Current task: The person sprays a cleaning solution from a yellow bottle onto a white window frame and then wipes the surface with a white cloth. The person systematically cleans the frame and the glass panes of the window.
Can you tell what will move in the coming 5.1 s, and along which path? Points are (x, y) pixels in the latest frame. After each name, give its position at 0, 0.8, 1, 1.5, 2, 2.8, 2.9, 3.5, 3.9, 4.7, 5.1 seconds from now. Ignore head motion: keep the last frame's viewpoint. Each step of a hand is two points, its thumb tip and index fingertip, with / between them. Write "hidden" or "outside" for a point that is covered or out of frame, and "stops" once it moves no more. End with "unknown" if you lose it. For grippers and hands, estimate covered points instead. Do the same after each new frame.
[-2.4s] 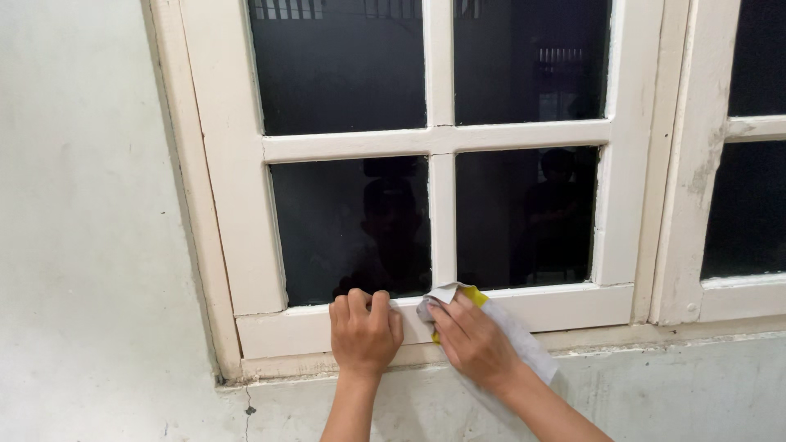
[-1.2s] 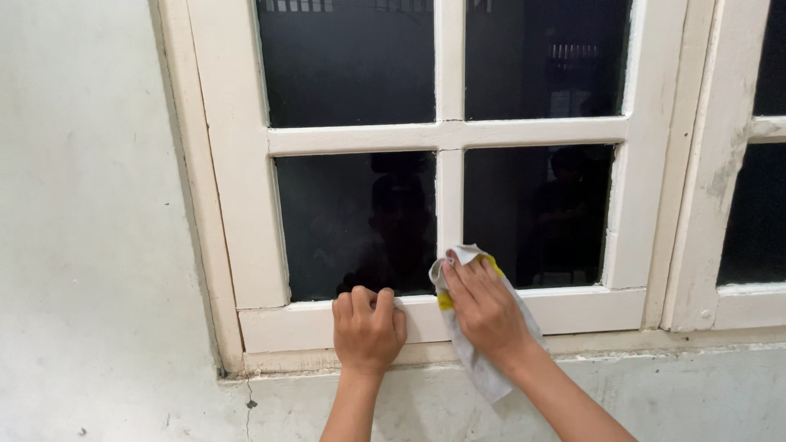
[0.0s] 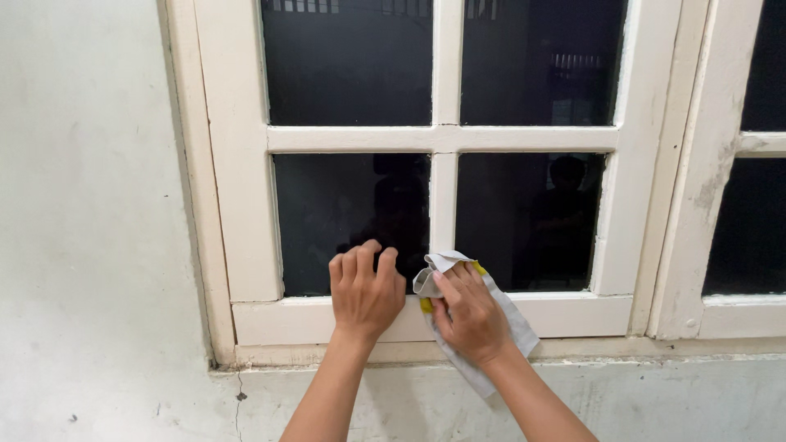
white cloth with yellow stripe: (474, 318) (480, 223) (475, 272) (452, 236) (449, 299) (449, 229) (450, 242) (430, 290) (444, 222) (439, 299) (437, 229)
right hand: (434, 296)/(434, 270) (443, 191)/(432, 165) (441, 249)/(432, 223) (438, 193)/(440, 159) (417, 276)/(417, 230) (423, 203)/(440, 146) (425, 213)/(439, 159) (417, 268)/(427, 218) (422, 195)/(440, 134) (413, 280)/(431, 231) (417, 201)/(433, 144)

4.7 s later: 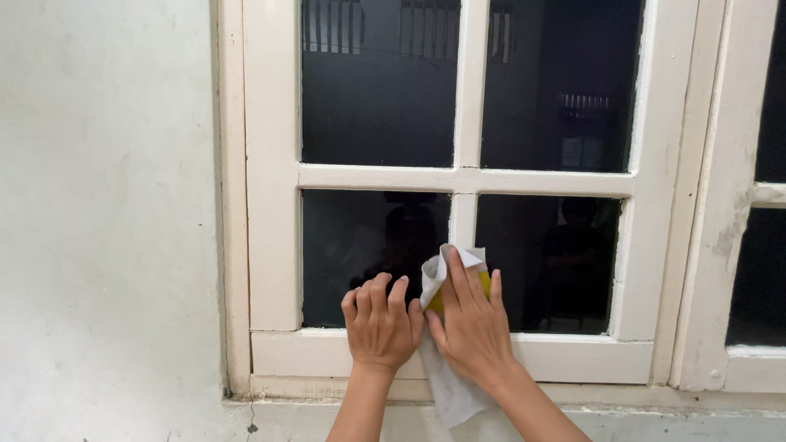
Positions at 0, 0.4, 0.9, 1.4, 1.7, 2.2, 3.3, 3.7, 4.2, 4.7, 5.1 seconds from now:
white cloth with yellow stripe: (457, 334) (456, 264) (446, 334) (449, 336) (440, 334) (444, 323) (382, 286) (413, 233) (366, 230) (414, 226) (424, 234)
left hand: (414, 299)/(401, 277) (414, 302)/(401, 279) (421, 303)/(425, 278) (414, 301)/(424, 281) (404, 298)/(388, 265) (433, 313)/(429, 273) (381, 265)/(351, 232) (428, 210)/(428, 182) (344, 192)/(356, 167) (430, 191)/(424, 161) (432, 205)/(437, 175)
right hand: (431, 314)/(449, 266) (437, 236)/(454, 184) (428, 313)/(435, 264) (440, 297)/(437, 267) (428, 295)/(417, 263) (438, 283)/(417, 262) (466, 220)/(471, 178) (459, 217)/(461, 178) (464, 210)/(479, 167) (468, 214)/(482, 169) (470, 217)/(479, 170)

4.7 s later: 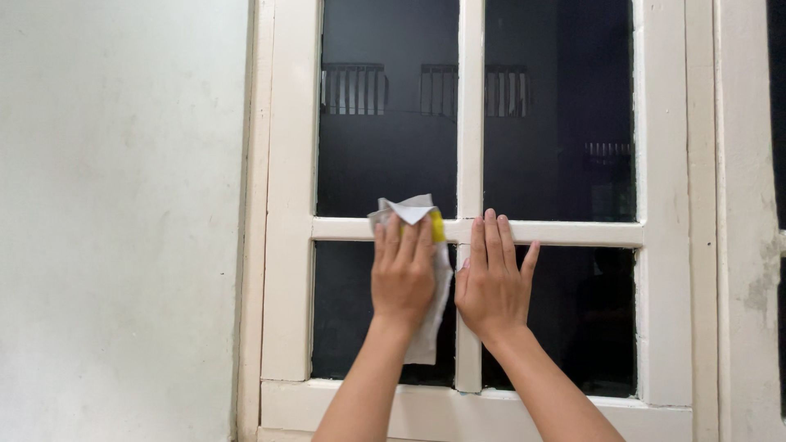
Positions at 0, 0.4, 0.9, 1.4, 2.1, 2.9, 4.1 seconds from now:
white cloth with yellow stripe: (414, 276) (422, 284) (350, 287) (393, 278) (336, 282) (428, 317) (358, 319)
left hand: (429, 242)/(422, 215) (430, 256)/(433, 227) (365, 241)/(356, 233) (405, 231)/(403, 210) (346, 236)/(349, 214) (442, 296)/(437, 262) (373, 288)/(354, 254)
right hand: (468, 265)/(479, 222) (470, 268)/(475, 222) (473, 270)/(480, 227) (475, 268)/(480, 223) (475, 270)/(480, 227) (472, 267)/(478, 232) (477, 273)/(477, 237)

